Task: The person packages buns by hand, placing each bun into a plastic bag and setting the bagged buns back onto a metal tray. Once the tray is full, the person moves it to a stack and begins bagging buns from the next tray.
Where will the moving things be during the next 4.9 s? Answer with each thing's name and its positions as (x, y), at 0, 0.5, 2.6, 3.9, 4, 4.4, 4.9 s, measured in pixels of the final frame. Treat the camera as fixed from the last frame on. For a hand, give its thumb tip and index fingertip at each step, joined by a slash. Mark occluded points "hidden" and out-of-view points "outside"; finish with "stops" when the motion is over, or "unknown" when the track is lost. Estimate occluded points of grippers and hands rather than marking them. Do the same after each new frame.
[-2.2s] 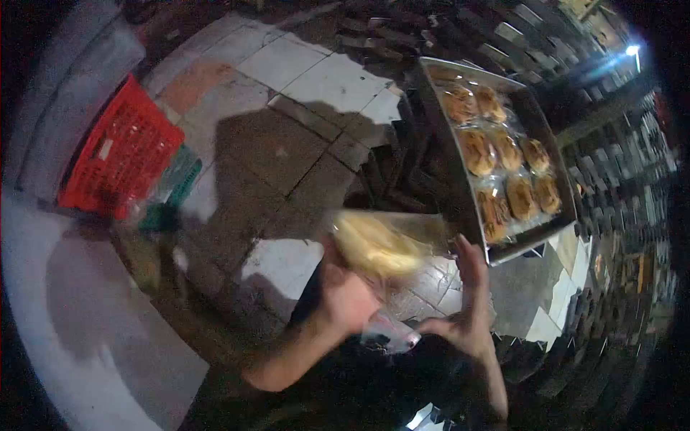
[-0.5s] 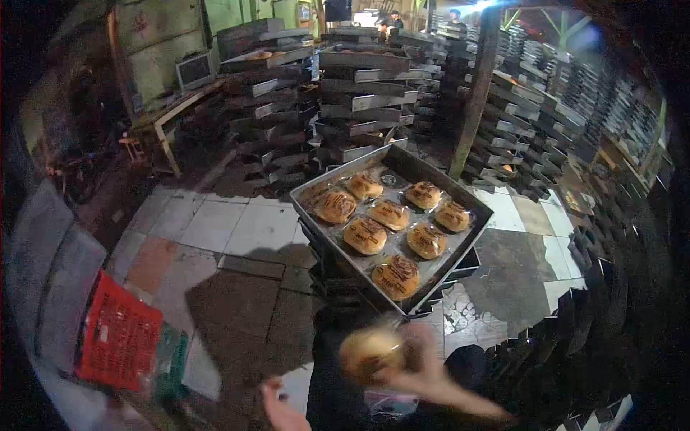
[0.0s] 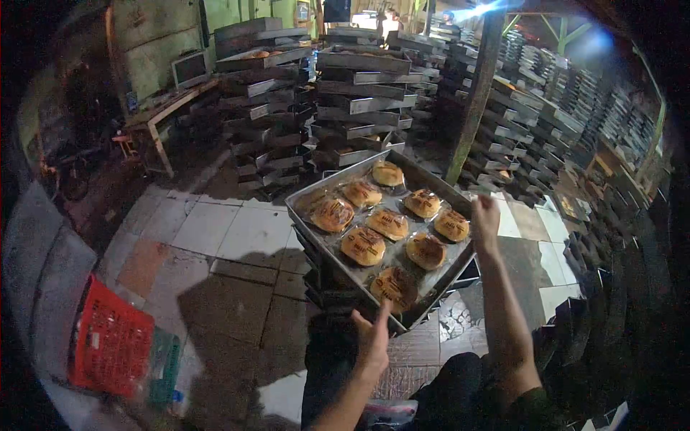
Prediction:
metal tray of bagged buns: (386, 235) (384, 270) hidden hidden hidden hidden hidden
clear printed plastic bag: hidden hidden hidden hidden (376, 419) (364, 416) (336, 330)
left hand: (381, 299)/(360, 304) (316, 391)/(307, 366) (405, 352)/(432, 353) (363, 426)/outside (354, 422)/(367, 426) (328, 402)/(370, 401) (334, 345)/(337, 350)
right hand: (475, 195)/(476, 194) (501, 303)/(513, 282) (506, 401)/(512, 390) (391, 421)/(390, 410) (395, 420)/(397, 408) (398, 404)/(391, 401) (420, 286)/(421, 268)

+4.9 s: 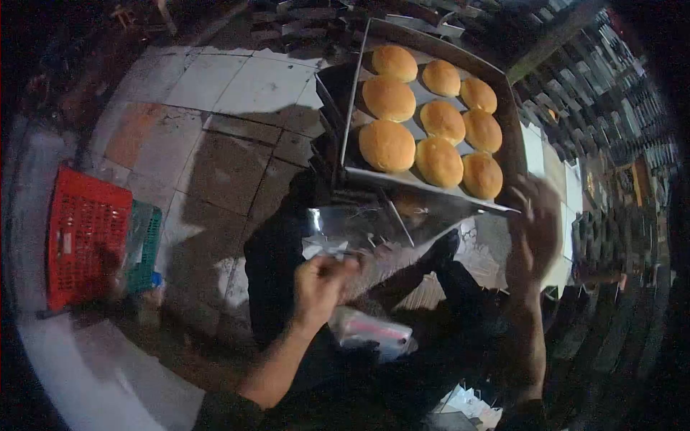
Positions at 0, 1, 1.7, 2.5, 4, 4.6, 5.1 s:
round golden bun: (387, 145) (437, 287) (354, 261) (372, 249) (317, 262) (432, 239) (389, 146)
clear printed plastic bag: (354, 235) (381, 269) (348, 250) (359, 240) (316, 260) (432, 239) (387, 145)
left hand: (347, 259)/(349, 264) (362, 266)/(363, 244) (303, 243)/(371, 226) (369, 235)/(377, 220) (272, 285)/(269, 291) (217, 340)/(232, 340) (259, 317)/(266, 318)
right hand: (499, 214)/(512, 191) (464, 284)/(470, 251) (378, 352)/(368, 323) (418, 342)/(422, 330) (363, 277)/(363, 283) (439, 277)/(481, 232) (390, 323)/(380, 314)

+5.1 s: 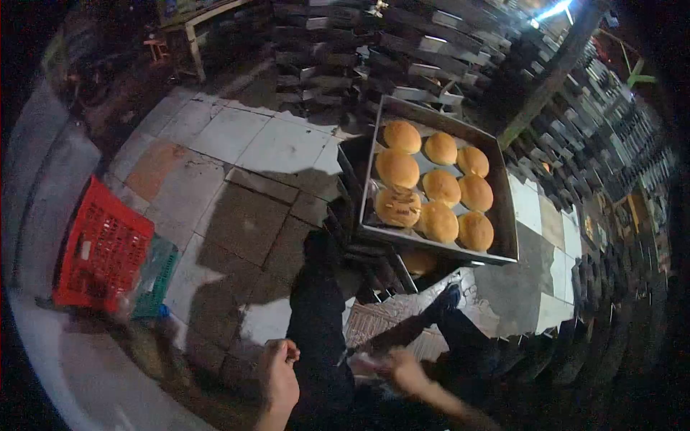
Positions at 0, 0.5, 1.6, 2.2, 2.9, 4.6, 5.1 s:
round golden bun: (397, 169) (397, 169) (401, 166) (433, 228) (385, 363) (327, 301) (338, 372)
clear printed plastic bag: hidden (369, 369) (315, 269) (364, 304) (352, 338) (324, 298) (335, 361)
left hand: (284, 342)/(290, 343) (334, 353)/(340, 356) (292, 302)/(300, 303) (324, 312)/(331, 315) (379, 328)/(369, 300) (284, 291)/(319, 277) (324, 365)/(323, 354)
right hand: (395, 359)/(387, 352) (376, 393)/(384, 378) (402, 148)/(411, 144) (442, 203)/(431, 185) (410, 396)/(431, 351) outside/(399, 427) (380, 350)/(368, 345)

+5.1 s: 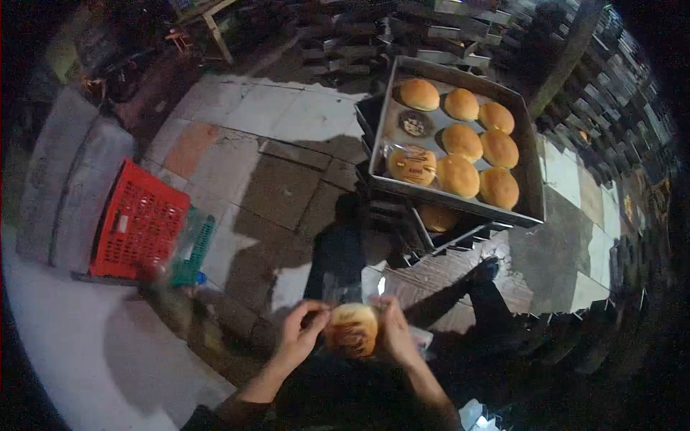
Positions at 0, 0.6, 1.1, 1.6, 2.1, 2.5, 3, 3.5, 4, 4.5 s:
round golden bun: (351, 330) (343, 323) (345, 319) (356, 312) (445, 238) (414, 121) stops
clear printed plastic bag: (353, 320) (343, 314) (346, 307) (356, 312) (444, 238) (414, 121) stops
clear printed plastic bag: hidden hidden hidden hidden hidden hidden hidden (395, 364) (394, 302) (350, 179)
left hand: (323, 312)/(327, 303) (302, 288)/(299, 289) (305, 288)/(304, 287) (312, 321)/(315, 327) (271, 296)/(281, 291) (285, 285)/(293, 284) (408, 311)/(409, 305) (363, 325)/(399, 349) (349, 278)/(375, 289) (338, 212)/(343, 221)
right hand: (386, 305)/(376, 299) (344, 288)/(345, 289) (355, 291)/(353, 298) (383, 324)/(380, 329) (427, 251)/(460, 215) (474, 197)/(468, 195) (393, 355)/(391, 341) (439, 372)/(429, 361) (445, 377)/(427, 364) (451, 105)/(450, 93)

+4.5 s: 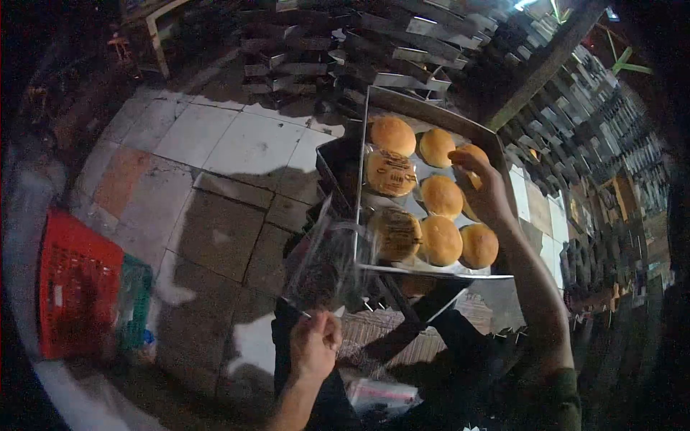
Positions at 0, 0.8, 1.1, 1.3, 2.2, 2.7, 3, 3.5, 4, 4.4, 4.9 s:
round golden bun: (441, 196) (502, 221) (504, 281) (461, 351) (339, 317) (366, 332) (422, 355) (326, 421) (327, 389) (321, 395) (449, 190)
clear printed plastic bag: (327, 264) (366, 282) (387, 292) (403, 332) (334, 300) (355, 314) (411, 343) (326, 404) (325, 369) (321, 393) (449, 190)
left hand: (317, 309)/(325, 318) (362, 315)/(364, 319) (406, 348)/(403, 351) (434, 372)/(426, 366) (301, 342)/(347, 314) (337, 380)/(382, 344) (375, 405)/(428, 378) (301, 426)/(299, 420) (311, 407)/(306, 403) (292, 413)/(297, 417) (251, 413)/(253, 398)
right hand: (457, 173)/(456, 157) (528, 217)/(518, 214) (558, 272)/(531, 266) (516, 367)/(505, 341) outside (427, 420)/(431, 416) (453, 430)/(485, 382) (350, 414)/(348, 415) (376, 393)/(384, 396) (377, 414)/(372, 407) (580, 222)/(594, 206)

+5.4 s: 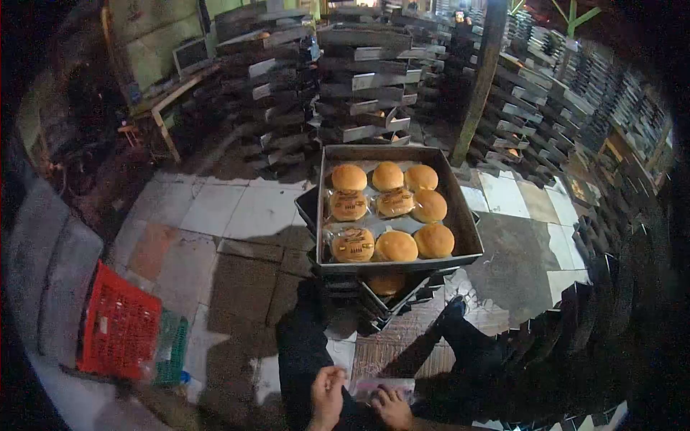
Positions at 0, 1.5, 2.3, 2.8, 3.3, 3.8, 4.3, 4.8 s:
round golden bun: (396, 247) (401, 247) (454, 328) (336, 343) (289, 317) (308, 314) (326, 399) (310, 377)
clear printed plastic bag: hidden (314, 306) (422, 309) (336, 341) (283, 324) (308, 318) (323, 389) (308, 366)
left hand: (339, 371)/(341, 369) (294, 334)/(300, 332) (362, 340)/(352, 318) (300, 324)/(314, 294) (246, 308)/(271, 286) (283, 309)/(308, 298) (299, 386)/(299, 383) (288, 360)/(285, 360)
right hand: (375, 406)/(372, 396) (394, 243)/(408, 230) (451, 347)/(458, 324) (336, 413)/(337, 362) (334, 371)/(332, 364) (400, 406)/(392, 385) (341, 375)/(340, 373) (326, 363)/(330, 359)

